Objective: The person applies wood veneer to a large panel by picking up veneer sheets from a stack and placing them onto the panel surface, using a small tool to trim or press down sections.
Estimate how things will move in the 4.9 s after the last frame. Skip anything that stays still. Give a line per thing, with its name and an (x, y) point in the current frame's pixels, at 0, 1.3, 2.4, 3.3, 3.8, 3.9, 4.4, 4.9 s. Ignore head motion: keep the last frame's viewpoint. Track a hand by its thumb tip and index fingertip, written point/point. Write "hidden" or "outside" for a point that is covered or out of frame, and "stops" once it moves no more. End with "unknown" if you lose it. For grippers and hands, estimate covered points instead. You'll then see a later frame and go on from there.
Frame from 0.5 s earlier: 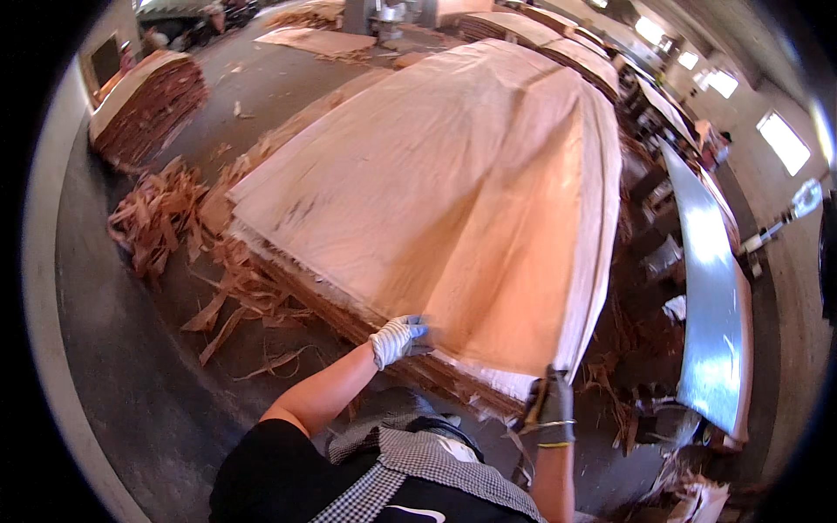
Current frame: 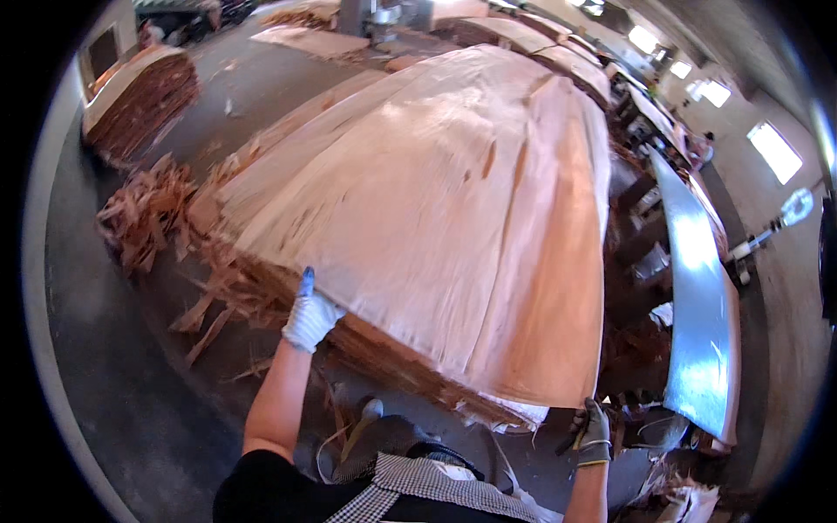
large thin wood veneer sheet: (445, 216) (696, 325) (715, 346) (715, 344) (718, 347) (718, 349) (711, 353) (720, 356)
long bamboo stick: (600, 327) (720, 410) hidden (716, 431) (717, 426) (719, 419) (738, 383) (734, 368)
left hand: (301, 277)/(338, 273) (646, 349)/(642, 347) (677, 396)/(673, 395) (673, 400)/(667, 400) (670, 397)/(664, 398) (669, 397)/(663, 397) (667, 395)/(660, 396) (680, 393)/(674, 392)
right hand: (588, 398)/(585, 403) (702, 440)/(701, 445) (729, 418)/(729, 421) (692, 466)/(691, 467) (709, 431)/(708, 431) (708, 432)/(708, 433) (707, 458)/(706, 460) (698, 439)/(697, 439)

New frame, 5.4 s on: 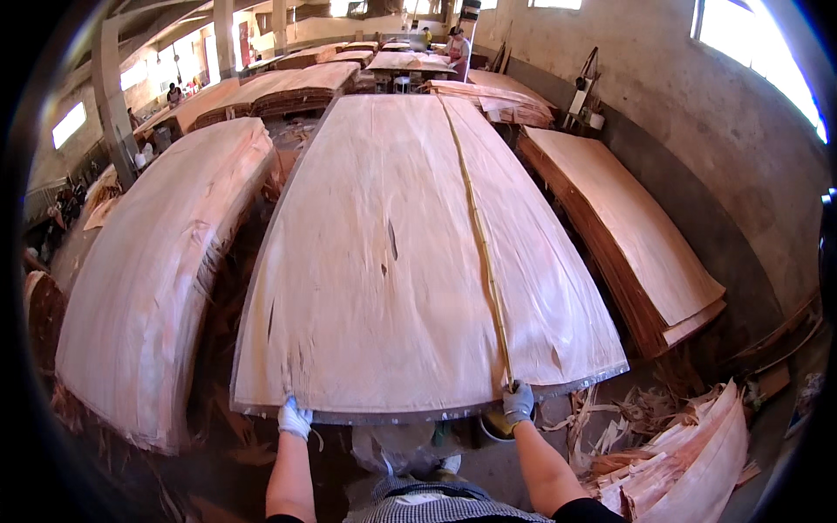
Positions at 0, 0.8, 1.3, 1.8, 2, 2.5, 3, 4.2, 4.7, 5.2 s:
large thin wood veneer sheet: (418, 255) (456, 273) (479, 271) (477, 270) (466, 264) (442, 262) (373, 303) (369, 270) (369, 265) (391, 248)
long bamboo stick: (479, 233) (488, 271) (488, 271) (488, 271) (488, 271) (506, 404) hidden hidden hidden (500, 416)
left hand: (291, 394)/(296, 391) (281, 428)/(291, 428) (323, 417)/(324, 420) (386, 414)/(383, 417) (479, 376)/(477, 376) (433, 338)/(434, 344) (390, 383)/(384, 377) (369, 387)/(342, 366) (357, 376)/(332, 355) (384, 373)/(358, 354)
right hand: (508, 391)/(515, 386) (532, 426)/(531, 419) (623, 370)/(631, 370) (623, 365)/(626, 366) (580, 358)/(582, 359) (509, 434)/(517, 420) (539, 396)/(543, 392) (536, 383)/(543, 388) (528, 377)/(528, 381) (490, 413)/(491, 414)

